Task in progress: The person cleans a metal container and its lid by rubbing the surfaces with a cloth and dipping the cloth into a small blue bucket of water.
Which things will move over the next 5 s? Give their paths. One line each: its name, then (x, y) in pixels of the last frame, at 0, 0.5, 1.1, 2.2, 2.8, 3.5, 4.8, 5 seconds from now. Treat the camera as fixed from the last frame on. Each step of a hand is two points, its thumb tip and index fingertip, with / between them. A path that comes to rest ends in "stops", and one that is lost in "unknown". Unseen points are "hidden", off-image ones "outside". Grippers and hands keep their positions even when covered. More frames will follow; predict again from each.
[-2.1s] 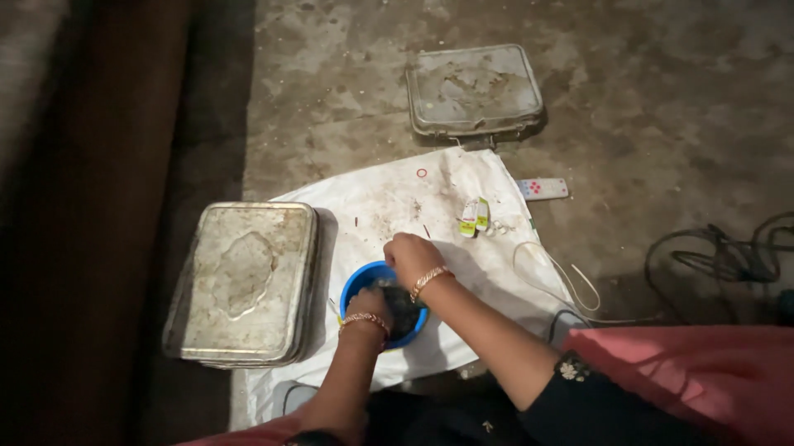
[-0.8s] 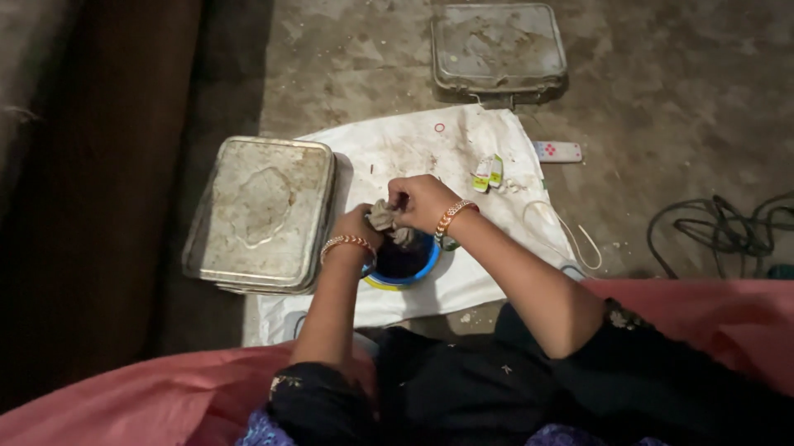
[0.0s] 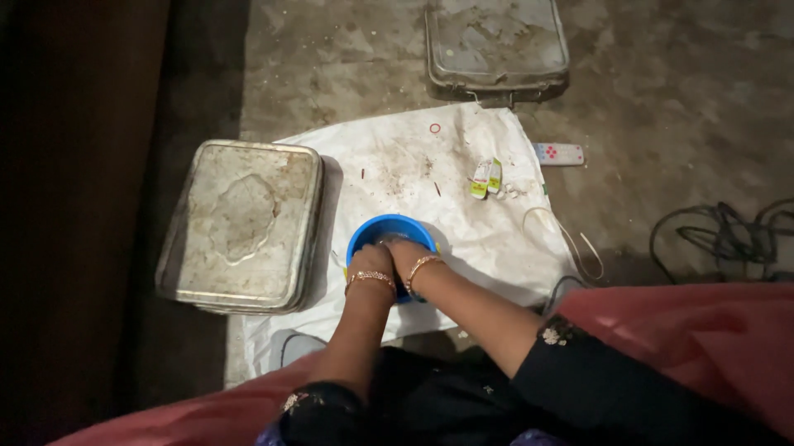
grey cleaning cloth: (390, 242) (395, 271) (389, 227) (388, 246) (384, 228) (389, 224) (395, 242) (397, 239)
left hand: (382, 273)/(381, 260) (384, 245)/(377, 237) (381, 145)/(374, 138) (370, 273)/(366, 260) (396, 262)/(387, 221) (379, 234)/(367, 224) (395, 259)/(382, 257) (376, 250)/(364, 225)
right hand: (383, 259)/(376, 245) (382, 253)/(380, 237) (386, 247)/(389, 228) (367, 286)/(371, 263) (382, 221)/(391, 204) (399, 211)/(393, 204) (377, 228)/(377, 234) (385, 233)/(387, 235)

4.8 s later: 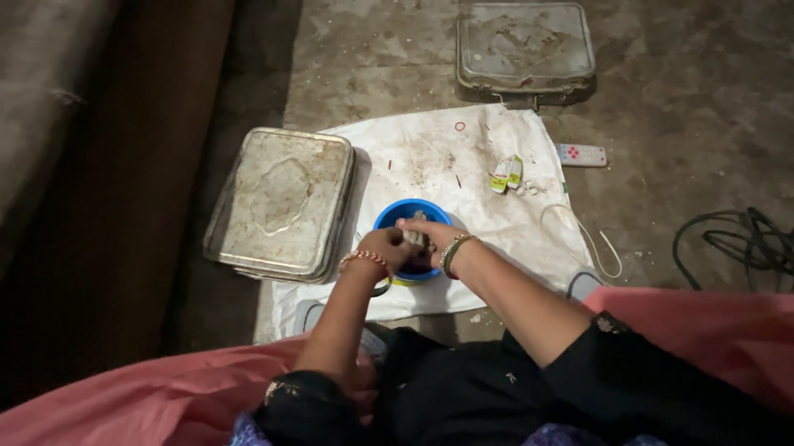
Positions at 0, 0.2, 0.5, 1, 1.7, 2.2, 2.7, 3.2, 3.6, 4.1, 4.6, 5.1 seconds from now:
left hand: (414, 251)/(402, 250) (397, 241)/(388, 216) (402, 234)/(415, 204) (398, 236)/(399, 225) (414, 237)/(429, 203) (403, 237)/(402, 213) (399, 242)/(396, 237) (402, 257)/(393, 211) (410, 231)/(424, 206) (388, 231)/(385, 224) (401, 259)/(393, 249) (404, 259)/(388, 248)
right hand: (400, 221)/(399, 227) (406, 227)/(408, 229) (406, 240)/(405, 235) (414, 243)/(398, 218) (412, 236)/(412, 232) (407, 248)/(411, 235) (403, 229)/(404, 225) (415, 237)/(408, 227) (404, 253)/(409, 243) (402, 238)/(397, 226) (409, 236)/(401, 216) (414, 243)/(399, 216)

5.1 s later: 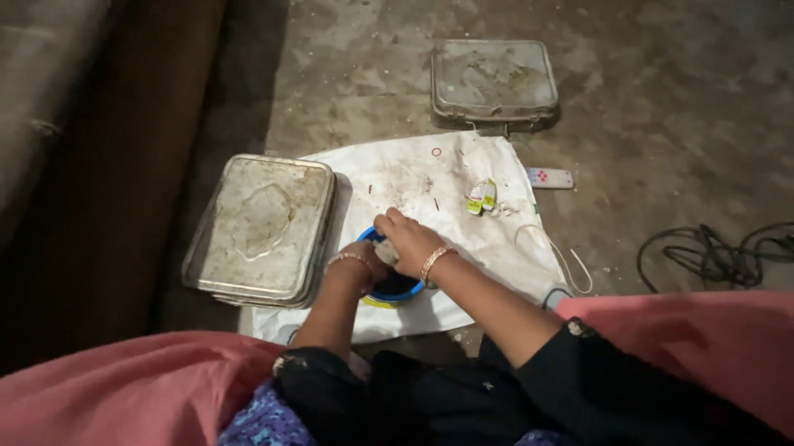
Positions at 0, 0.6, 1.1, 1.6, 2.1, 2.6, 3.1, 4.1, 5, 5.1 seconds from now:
grey cleaning cloth: (386, 253) (319, 173) (273, 192) (257, 171) (248, 226) (250, 204) (296, 180) (293, 226) (288, 189) (282, 182)
left hand: (389, 274)/(374, 264) (295, 211)/(286, 177) (253, 223)/(239, 201) (211, 185)/(209, 182) (263, 271)/(237, 240) (264, 269)/(224, 227) (262, 264)/(230, 229) (261, 267)/(230, 234) (307, 288)/(274, 237) (308, 288)/(274, 238)
right hand: (398, 259)/(383, 233) (332, 186)/(324, 157) (293, 195)/(284, 169) (298, 169)/(294, 150) (275, 237)/(252, 215) (255, 233)/(242, 224) (311, 208)/(284, 192) (306, 251)/(282, 239) (303, 203)/(270, 196) (298, 198)/(265, 190)

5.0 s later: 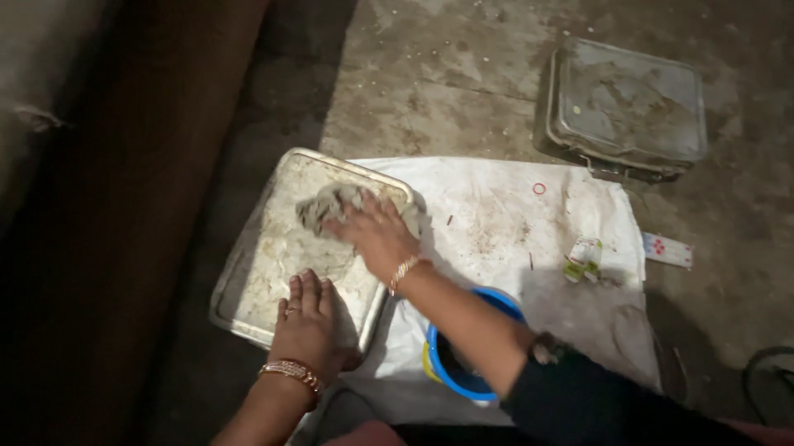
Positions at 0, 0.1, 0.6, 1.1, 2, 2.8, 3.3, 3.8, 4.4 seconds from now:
grey cleaning cloth: (347, 211) (340, 197) (351, 293) (293, 194) (350, 179) (352, 199) (302, 286) (318, 166) (338, 274)
left hand: (354, 356)/(320, 276) (355, 356)/(320, 277) (324, 364)/(296, 273) (340, 358)/(293, 269) (345, 363)/(293, 277) (338, 361)/(291, 276) (278, 310)/(252, 280) (331, 318)/(305, 282) (328, 346)/(303, 283)
right hand: (364, 234)/(323, 217) (356, 221)/(316, 202) (322, 361)/(320, 345) (325, 218)/(279, 211) (368, 218)/(339, 191) (378, 257)/(340, 211) (297, 323)/(282, 304) (341, 197)/(308, 177) (350, 321)/(332, 292)

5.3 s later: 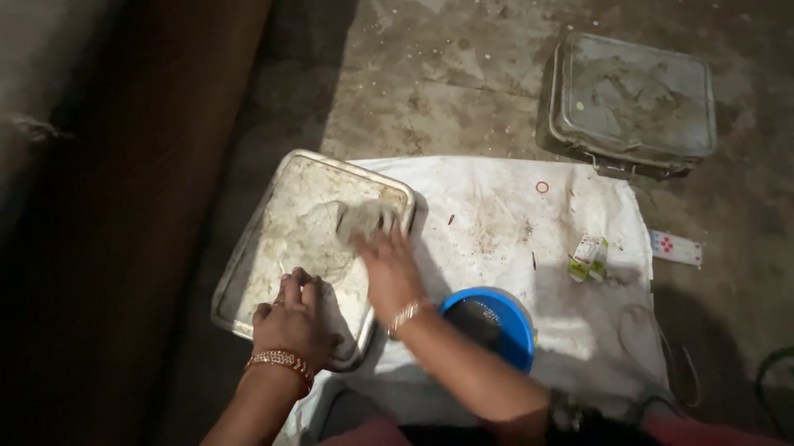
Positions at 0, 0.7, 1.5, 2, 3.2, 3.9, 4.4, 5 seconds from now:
grey cleaning cloth: (368, 223) (347, 251) (369, 326) (386, 288) (376, 317) (353, 159) (343, 259) (358, 172)
left hand: (336, 340)/(313, 278) (336, 339)/(313, 278) (317, 277)/(308, 244) (340, 315)/(348, 276) (339, 312)/(347, 270) (307, 275)/(309, 231) (308, 265)/(304, 234) (317, 265)/(316, 236)
right hand: (381, 266)/(356, 233) (376, 298)/(335, 270) (334, 370)/(324, 364) (366, 333)/(381, 288) (379, 345)/(383, 306) (333, 210)/(322, 180) (309, 352)/(306, 326) (353, 227)/(333, 196)

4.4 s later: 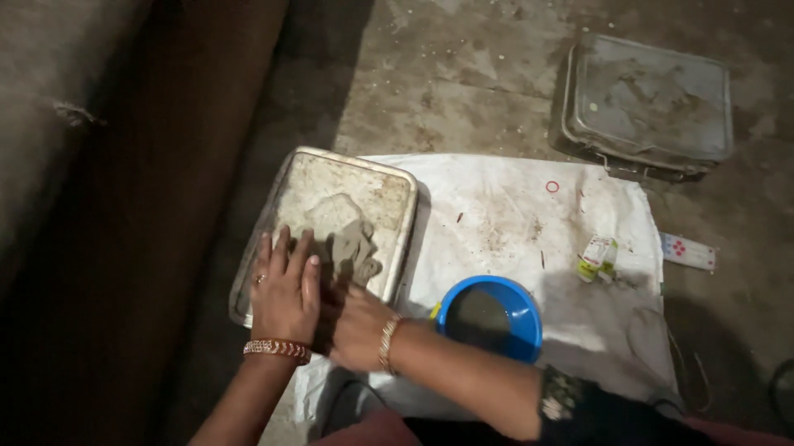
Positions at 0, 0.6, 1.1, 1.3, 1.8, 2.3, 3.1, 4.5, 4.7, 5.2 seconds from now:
grey cleaning cloth: (347, 256) (363, 172) (338, 267) (313, 207) (378, 218) (375, 169) (372, 169) (346, 201) (324, 170) (339, 269)
left hand: (313, 261)/(309, 231) (322, 262)/(321, 234) (307, 260)/(303, 228) (301, 254)/(294, 219) (312, 266)/(311, 233) (322, 264)/(323, 235) (327, 259)/(330, 230) (344, 254)/(339, 211) (326, 214)/(318, 176) (349, 312)/(335, 280)
right hand: (313, 348)/(311, 322) (358, 226)/(338, 196) (300, 349)/(281, 304) (295, 262)/(275, 227) (358, 286)/(345, 244) (353, 219)/(349, 185) (351, 218)/(349, 176) (354, 258)/(349, 221) (340, 216)/(328, 185) (359, 330)/(348, 299)

